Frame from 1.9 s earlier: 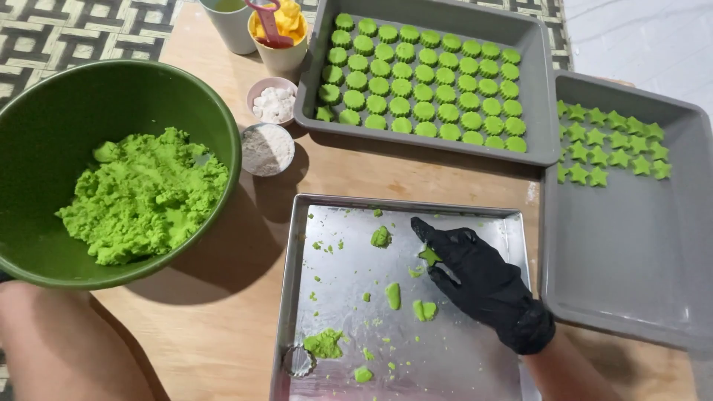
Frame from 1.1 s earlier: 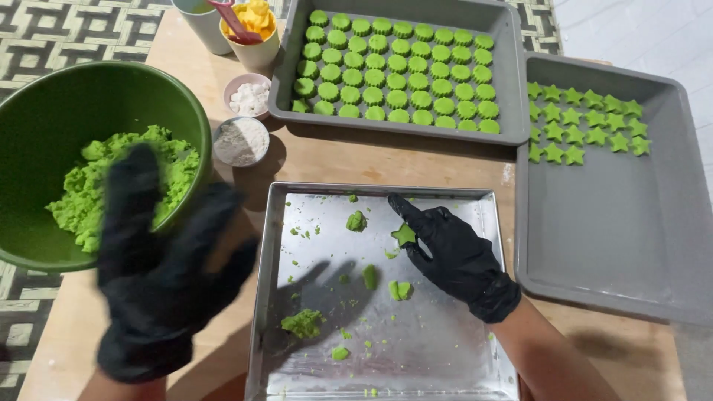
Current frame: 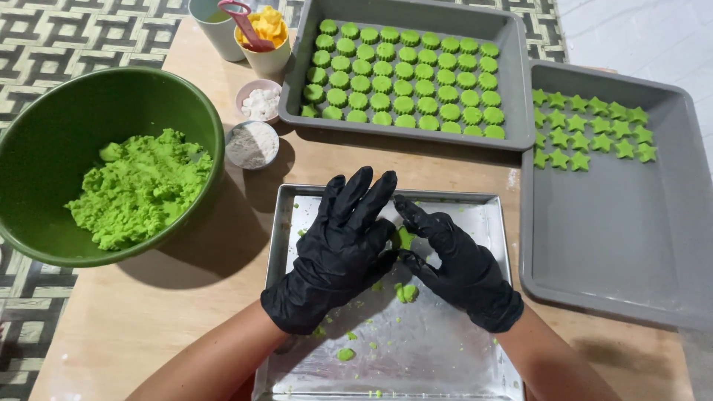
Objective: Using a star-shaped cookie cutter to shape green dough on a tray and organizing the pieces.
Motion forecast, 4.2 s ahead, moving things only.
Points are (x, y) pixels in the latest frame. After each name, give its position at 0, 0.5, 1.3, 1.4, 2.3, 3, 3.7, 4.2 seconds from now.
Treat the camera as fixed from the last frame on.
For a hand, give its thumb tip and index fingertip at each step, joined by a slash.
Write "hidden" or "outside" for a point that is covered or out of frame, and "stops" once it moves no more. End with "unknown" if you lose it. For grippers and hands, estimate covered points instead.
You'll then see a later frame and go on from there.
right hand: (396, 252)/(398, 207) (410, 259)/(407, 209) (406, 259)/(404, 219) (406, 258)/(404, 220) (406, 255)/(403, 227) (404, 260)/(401, 231) (400, 256)/(398, 233) (408, 253)/(401, 223)

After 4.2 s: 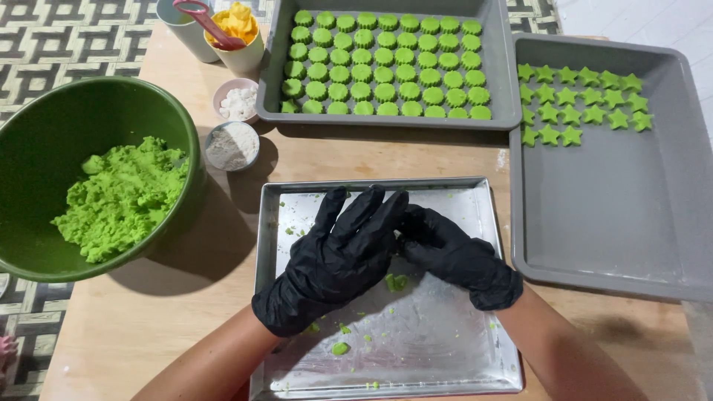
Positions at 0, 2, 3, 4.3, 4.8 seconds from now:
metal star-shaped cookie cutter: hidden hidden hidden (436, 231) (442, 212)
right hand: (397, 244)/(389, 214) (602, 138)/(610, 111) (629, 121)/(639, 100) (422, 249)/(401, 212) (419, 292)/(383, 271)

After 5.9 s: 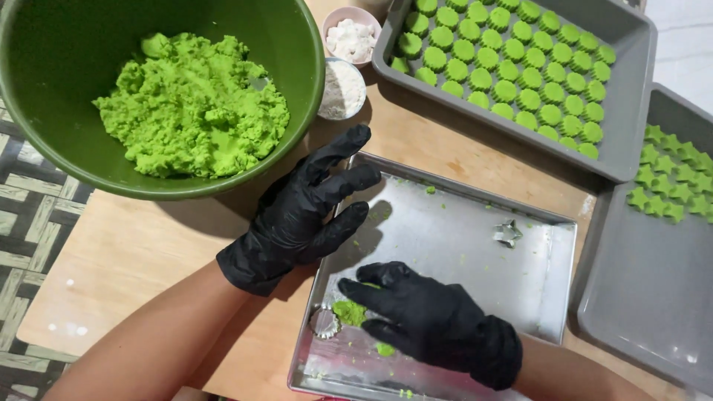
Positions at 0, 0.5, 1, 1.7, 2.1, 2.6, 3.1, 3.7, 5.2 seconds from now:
large green dough lump: (349, 313) (342, 306) (471, 260) (492, 272) (500, 273) (487, 262) (511, 268) hidden (487, 256)
left hand: (363, 206)/(377, 174) (364, 207)/(378, 175) (367, 210)/(386, 175) (373, 194)/(389, 163) stops
right hand: (367, 317)/(345, 284) (355, 307)/(341, 288) (488, 242)/(437, 235) (501, 251)/(472, 254) (514, 241)/(491, 264) (490, 242)/(473, 230) (516, 229)/(502, 259) (479, 251)/(470, 246) (473, 262)/(469, 236)

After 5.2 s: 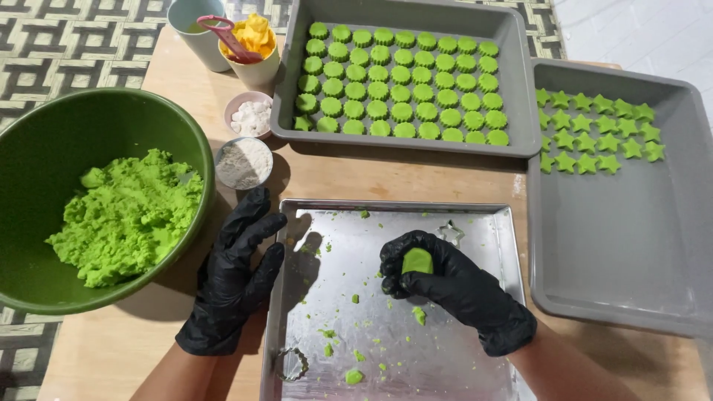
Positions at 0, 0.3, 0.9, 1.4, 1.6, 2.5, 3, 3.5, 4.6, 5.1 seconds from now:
large green dough lump: (418, 264) (418, 265) (405, 264) (390, 277) (407, 286) (403, 266) (409, 275) (405, 266) (399, 251) (396, 243)
right hand: (399, 275)/(391, 251) (402, 270)/(394, 254) (403, 269)/(379, 247) (397, 293)/(373, 251) (388, 308)/(373, 274) (394, 288)/(378, 258) (400, 273)/(382, 261) (407, 253)/(382, 240) (401, 255)/(400, 216) (393, 271)/(392, 221)

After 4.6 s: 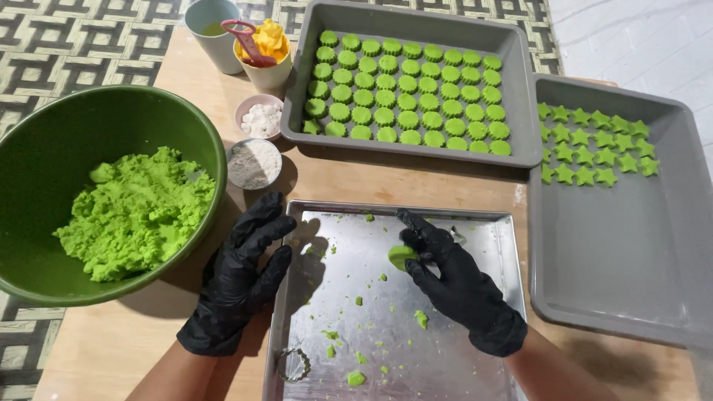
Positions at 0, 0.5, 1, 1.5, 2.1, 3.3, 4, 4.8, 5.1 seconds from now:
large green dough lump: (402, 257) (400, 249) (399, 248) (398, 248) (396, 250) (399, 241) (399, 241) (397, 249) (395, 247)
right hand: (407, 261)/(406, 222) (399, 276)/(399, 226) (387, 294)/(386, 230) (400, 293)/(390, 234) (400, 298)/(386, 238) unknown

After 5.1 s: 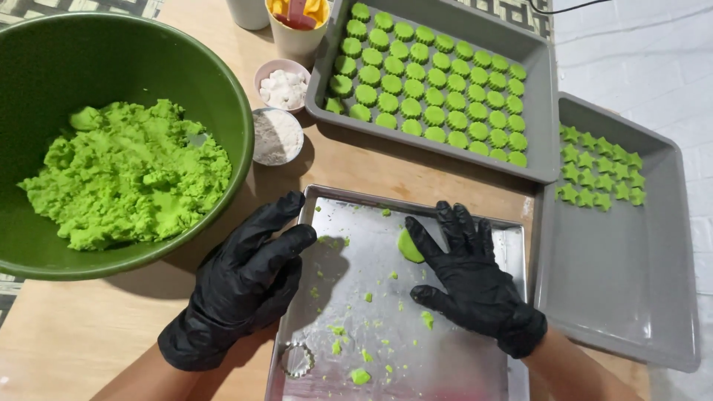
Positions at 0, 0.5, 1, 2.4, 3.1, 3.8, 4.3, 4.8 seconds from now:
right hand: (411, 291)/(414, 225) (402, 297)/(405, 228) (403, 293)/(405, 226) (402, 287)/(409, 221) (399, 298)/(408, 228) (411, 280)/(425, 214) (414, 284)/(425, 216) (415, 288)/(424, 223)

